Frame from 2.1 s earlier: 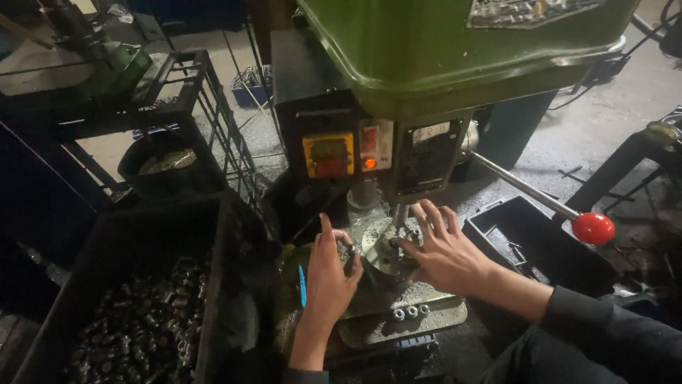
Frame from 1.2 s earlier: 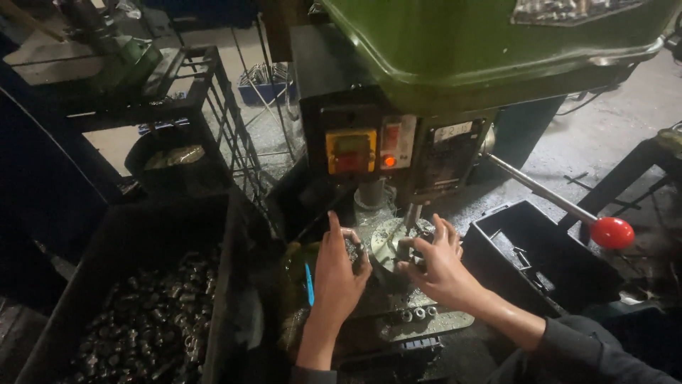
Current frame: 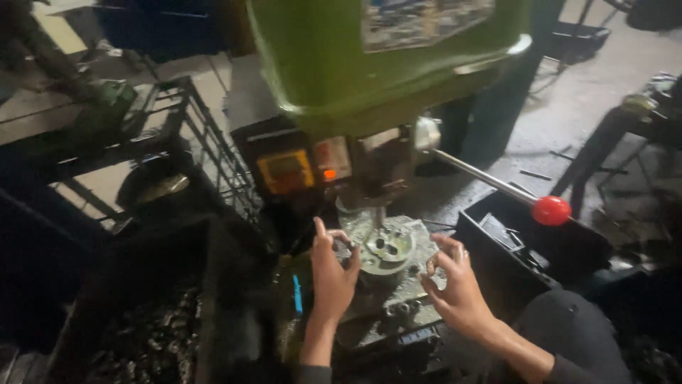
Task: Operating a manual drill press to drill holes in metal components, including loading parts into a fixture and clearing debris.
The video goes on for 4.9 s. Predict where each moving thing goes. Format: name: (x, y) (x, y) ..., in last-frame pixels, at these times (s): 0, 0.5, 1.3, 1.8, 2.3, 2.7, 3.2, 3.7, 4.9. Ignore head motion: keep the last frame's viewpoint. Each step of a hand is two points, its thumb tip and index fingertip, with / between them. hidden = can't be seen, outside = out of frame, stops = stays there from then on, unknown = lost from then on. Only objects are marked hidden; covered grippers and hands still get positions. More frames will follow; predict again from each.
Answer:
blue toothbrush with green head: (297, 291) (297, 291) (297, 291) (297, 291) (297, 291) (297, 291) (295, 282) (290, 277) (297, 276)
small metal component: (432, 273) (455, 311) hidden hidden hidden hidden hidden hidden hidden
small metal component: (344, 250) (375, 239) (375, 242) stops
left hand: (360, 248)/(317, 216) (377, 244)/(357, 213) (380, 250)/(367, 210) (381, 247)/(368, 214) (319, 295)/(313, 274) (294, 314)/(270, 297) (299, 302)/(293, 293) (300, 319)/(283, 285) (308, 324)/(294, 286)
right hand: (421, 275)/(432, 278) (452, 316)/(448, 310) (448, 326)/(445, 320) (444, 323)/(444, 323) (428, 291)/(417, 284) (437, 295)/(426, 295) (449, 319)/(444, 305) (451, 325)/(440, 309) (514, 211)/(510, 195)

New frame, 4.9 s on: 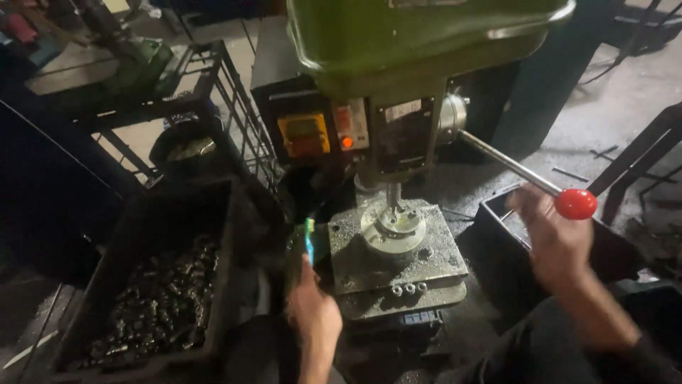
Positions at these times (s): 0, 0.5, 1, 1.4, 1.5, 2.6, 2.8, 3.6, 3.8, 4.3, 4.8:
blue toothbrush with green head: (309, 245) (377, 252) (389, 253) (372, 248) (350, 248) (308, 252) stops
drill press feed handle with red knob: (524, 173) (524, 173) (461, 170) (457, 144) (454, 141) hidden hidden hidden hidden hidden (525, 174)
left hand: (315, 292)/(306, 255) (375, 277)/(373, 251) (389, 277)/(383, 249) (372, 279)/(369, 247) (353, 284)/(348, 245) (310, 272)/(284, 252) (317, 267)/(282, 250) (285, 265)/(262, 241) (196, 274)/(168, 280) (164, 323)/(158, 330) (160, 330)/(153, 328)

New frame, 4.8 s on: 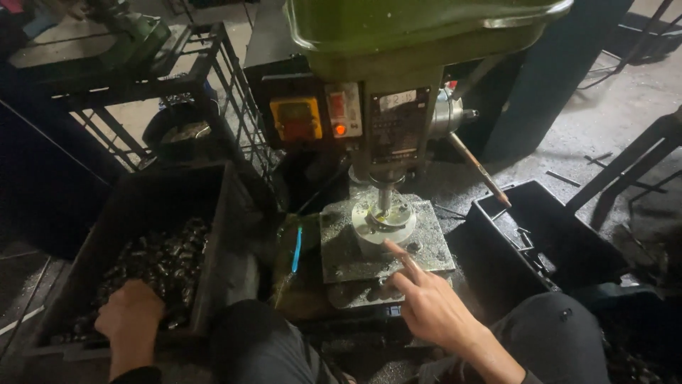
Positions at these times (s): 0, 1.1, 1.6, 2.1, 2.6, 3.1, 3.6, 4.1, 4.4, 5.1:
small metal component: hidden (281, 269) (307, 259) (307, 259) (308, 260) (303, 257) (301, 262) (313, 267) (314, 266) (347, 246)
left hand: (147, 308)/(140, 306) (280, 257)/(291, 250) (309, 268)/(311, 245) (309, 267)/(307, 244) (309, 266)/(306, 243) (306, 265)/(300, 241) (311, 258)/(303, 245) (326, 264)/(322, 248) (325, 263)/(321, 246) (360, 189)/(377, 192)
right hand: (415, 301)/(397, 293) (377, 283)/(371, 268) (390, 257)/(394, 219) (402, 245)/(406, 215) (395, 246)/(399, 207) (362, 274)/(377, 229) (378, 267)/(372, 267) (391, 264)/(397, 239) (421, 258)/(450, 229) (403, 275)/(419, 256)

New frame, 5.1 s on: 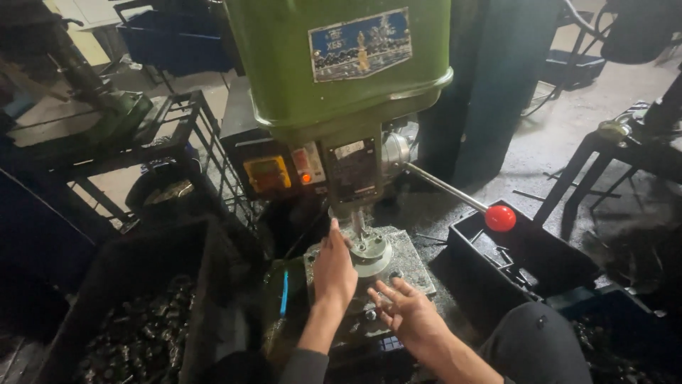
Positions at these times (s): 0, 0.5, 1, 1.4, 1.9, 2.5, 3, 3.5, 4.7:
small metal component: (329, 282) (351, 264) (355, 249) (345, 269) (336, 284) (326, 300) (325, 301) hidden hidden
left hand: (331, 227)/(349, 228) (355, 264)/(344, 239) (363, 250)/(359, 247) (360, 270)/(352, 266) (513, 327)/(512, 301) (327, 304)/(316, 278) (329, 304)/(318, 283) (328, 303)/(317, 283) (330, 299)/(317, 284)
right hand: (384, 303)/(396, 283) (384, 311)/(397, 289) (381, 301)/(392, 286) (420, 328)/(421, 317) unknown

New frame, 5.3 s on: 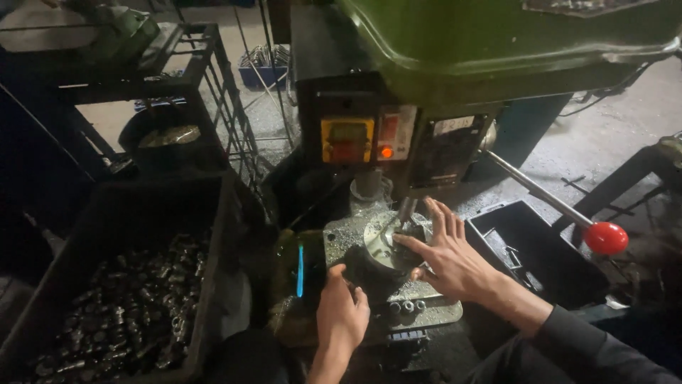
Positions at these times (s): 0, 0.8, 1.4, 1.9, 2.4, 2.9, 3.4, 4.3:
small metal component: (399, 240) (399, 239) (396, 242) (397, 241) (401, 239) (401, 240) (472, 247) hidden
small metal component: hidden hidden hidden hidden hidden hidden (354, 278) (403, 232)
left hand: (357, 286)/(341, 267) (357, 288)/(343, 268) (357, 288)/(346, 270) (358, 288)/(345, 270) (370, 306)/(363, 278) (370, 310)/(362, 272) (354, 281)/(345, 249) (394, 239)/(395, 211)
right hand: (404, 273)/(394, 236) (392, 253)/(398, 251) (401, 263)/(395, 238) (392, 264)/(399, 240) (401, 244)/(401, 247) (387, 250)/(395, 250) (459, 255)/(460, 253) (470, 334)/(468, 318)

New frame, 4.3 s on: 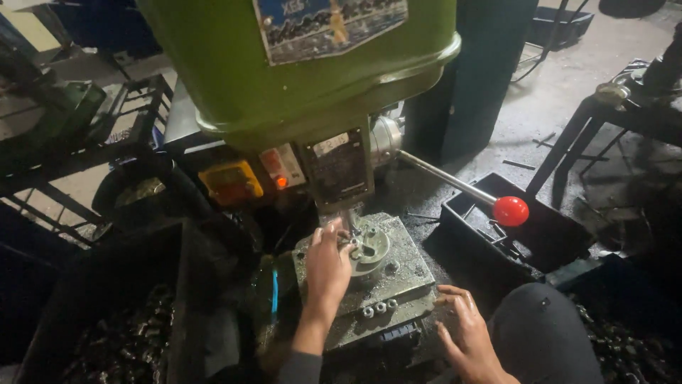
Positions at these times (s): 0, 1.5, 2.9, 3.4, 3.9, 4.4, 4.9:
left hand: (348, 247)/(342, 221) (354, 246)/(348, 223) (356, 250)/(352, 241) (317, 241)/(323, 223) (270, 306)/(263, 291) (274, 317)/(270, 307) (278, 307)/(274, 290)
right hand: (438, 323)/(434, 307) (416, 331)/(412, 327) (396, 291)/(388, 284) (388, 297)/(381, 286) (388, 290)/(386, 278) (390, 298)/(389, 284) (418, 335)/(415, 318)

